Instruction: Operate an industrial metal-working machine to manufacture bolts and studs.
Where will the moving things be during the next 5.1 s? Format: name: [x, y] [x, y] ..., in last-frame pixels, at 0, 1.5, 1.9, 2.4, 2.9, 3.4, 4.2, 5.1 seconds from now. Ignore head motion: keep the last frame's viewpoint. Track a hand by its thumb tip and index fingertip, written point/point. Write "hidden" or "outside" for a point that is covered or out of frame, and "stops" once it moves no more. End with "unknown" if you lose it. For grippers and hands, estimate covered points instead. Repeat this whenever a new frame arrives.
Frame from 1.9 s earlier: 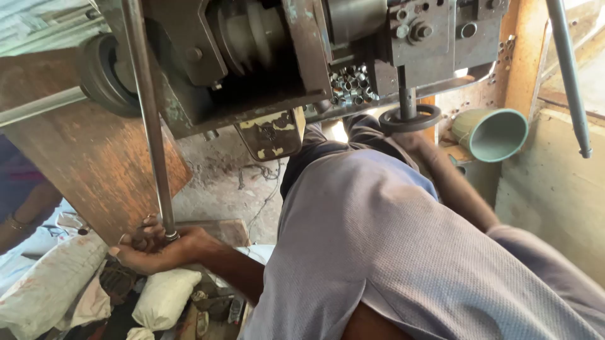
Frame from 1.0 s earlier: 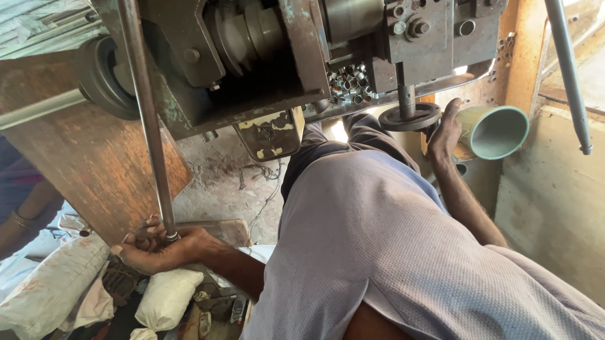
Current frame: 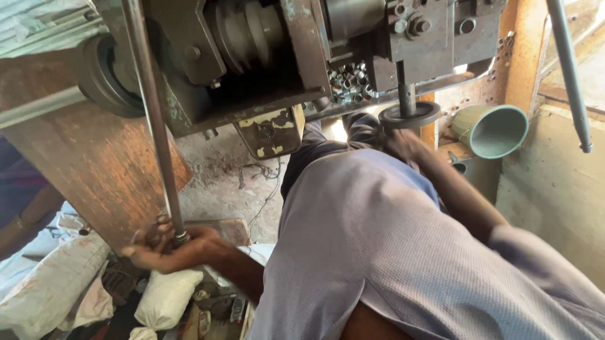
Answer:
left hand: [131, 253]/[142, 231] [118, 256]/[133, 236] [122, 251]/[137, 235] [153, 236]/[126, 242] [128, 253]/[134, 233] [122, 254]/[139, 232] [120, 254]/[135, 235] [127, 257]/[139, 234]
right hand: [384, 134]/[383, 132] [463, 100]/[427, 113] [402, 120]/[399, 124] [402, 125]/[394, 121] [393, 134]/[390, 123] [460, 102]/[426, 110] [428, 121]/[420, 120] [407, 127]/[407, 118]

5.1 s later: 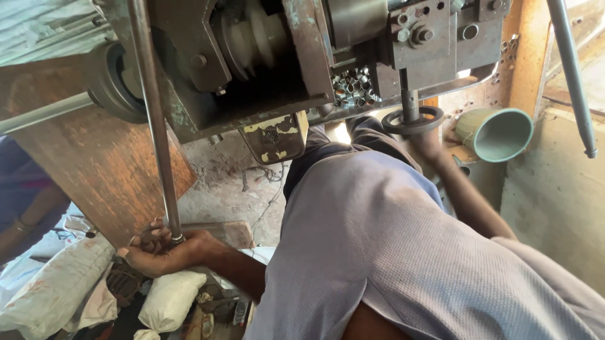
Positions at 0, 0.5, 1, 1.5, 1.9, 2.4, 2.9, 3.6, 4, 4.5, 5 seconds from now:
left hand: [131, 259]/[142, 236] [132, 261]/[141, 232] [128, 254]/[142, 234] [127, 254]/[142, 233] [123, 255]/[139, 235] [122, 255]/[140, 236] [127, 260]/[143, 235] [130, 255]/[136, 236] [160, 226]/[134, 252] [127, 254]/[138, 232] [153, 230]/[126, 249]
right hand: [408, 127]/[408, 118] [461, 103]/[427, 112] [456, 109]/[424, 118] [414, 142]/[402, 147] [390, 128]/[388, 125] [393, 138]/[391, 145] [464, 101]/[429, 111] [435, 130]/[426, 123] [407, 125]/[396, 120] [400, 125]/[397, 129] [464, 100]/[428, 107]

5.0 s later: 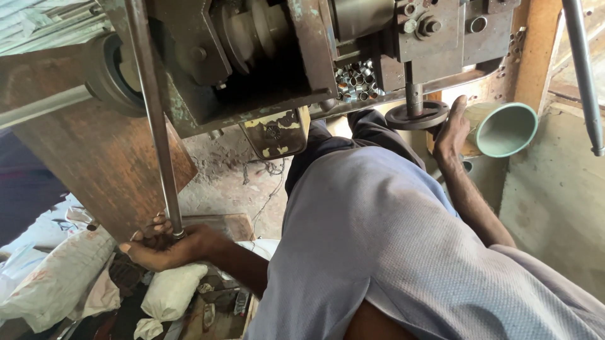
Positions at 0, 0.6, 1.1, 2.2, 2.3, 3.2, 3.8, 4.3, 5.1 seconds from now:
left hand: [155, 229]/[128, 248] [156, 223]/[128, 243] [173, 224]/[147, 248] [155, 233]/[125, 250] [148, 238]/[128, 241] [161, 229]/[132, 256] [149, 229]/[121, 254] [151, 232]/[122, 251] [146, 230]/[117, 251]
right hand: [468, 99]/[432, 105] [387, 121]/[386, 123] [408, 119]/[397, 119] [465, 98]/[430, 104] [469, 98]/[433, 102] [403, 141]/[392, 135] [422, 121]/[418, 109] [463, 102]/[426, 108] [391, 131]/[390, 131]

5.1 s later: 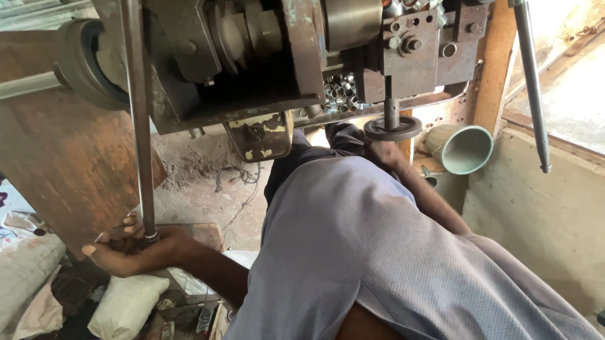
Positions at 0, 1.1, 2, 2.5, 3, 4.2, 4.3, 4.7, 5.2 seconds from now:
left hand: [125, 229]/[92, 249] [127, 228]/[97, 251] [126, 243]/[98, 248] [128, 227]/[98, 250] [127, 229]/[97, 246] [128, 236]/[100, 246] [130, 232]/[101, 247] [137, 223]/[102, 252] [116, 243]/[103, 244]
right hand: [373, 143]/[372, 143] [377, 145]/[377, 137] [415, 126]/[402, 138] [379, 149]/[376, 161] [391, 147]/[381, 146] [386, 133]/[383, 143] [363, 134]/[368, 139] [382, 146]/[375, 144] [398, 147]/[393, 136]

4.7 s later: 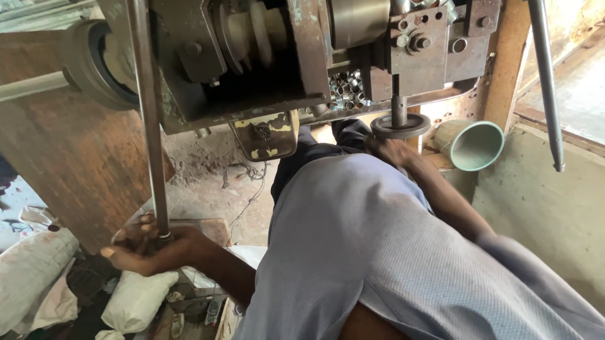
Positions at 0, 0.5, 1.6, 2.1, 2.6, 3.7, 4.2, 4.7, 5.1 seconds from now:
left hand: [143, 224]/[109, 252] [123, 242]/[111, 244] [135, 236]/[106, 250] [140, 230]/[107, 252] [114, 251]/[109, 240] [137, 227]/[106, 255] [133, 233]/[108, 242] [156, 225]/[122, 256] [135, 236]/[105, 251]
right hand: [389, 143]/[382, 141] [406, 143]/[400, 132] [435, 120]/[409, 131] [404, 151]/[396, 147] [391, 143]/[385, 141] [455, 112]/[418, 117] [385, 133]/[388, 137] [400, 133]/[393, 131] [409, 140]/[403, 137]

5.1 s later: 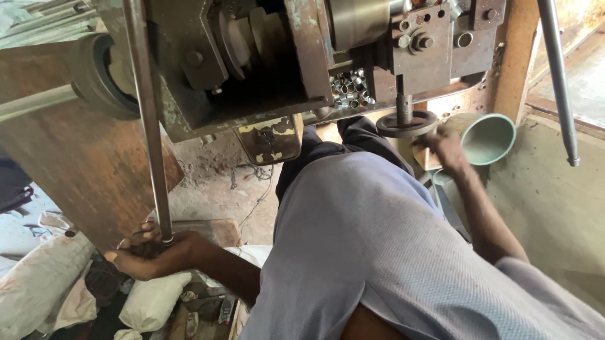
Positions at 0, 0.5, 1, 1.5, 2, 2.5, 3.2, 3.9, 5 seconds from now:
left hand: [141, 240]/[112, 255] [149, 232]/[115, 257] [144, 235]/[113, 256] [145, 235]/[116, 253] [152, 233]/[122, 254] [144, 237]/[115, 255] [132, 254]/[123, 242] [148, 228]/[114, 255] [142, 239]/[117, 246]
right hand: [413, 136]/[407, 134] [447, 112]/[419, 117] [457, 108]/[419, 113] [418, 126]/[415, 121] [396, 128]/[387, 123] [387, 136]/[385, 138] [459, 107]/[421, 113] [412, 142]/[404, 141] [424, 120]/[409, 130]

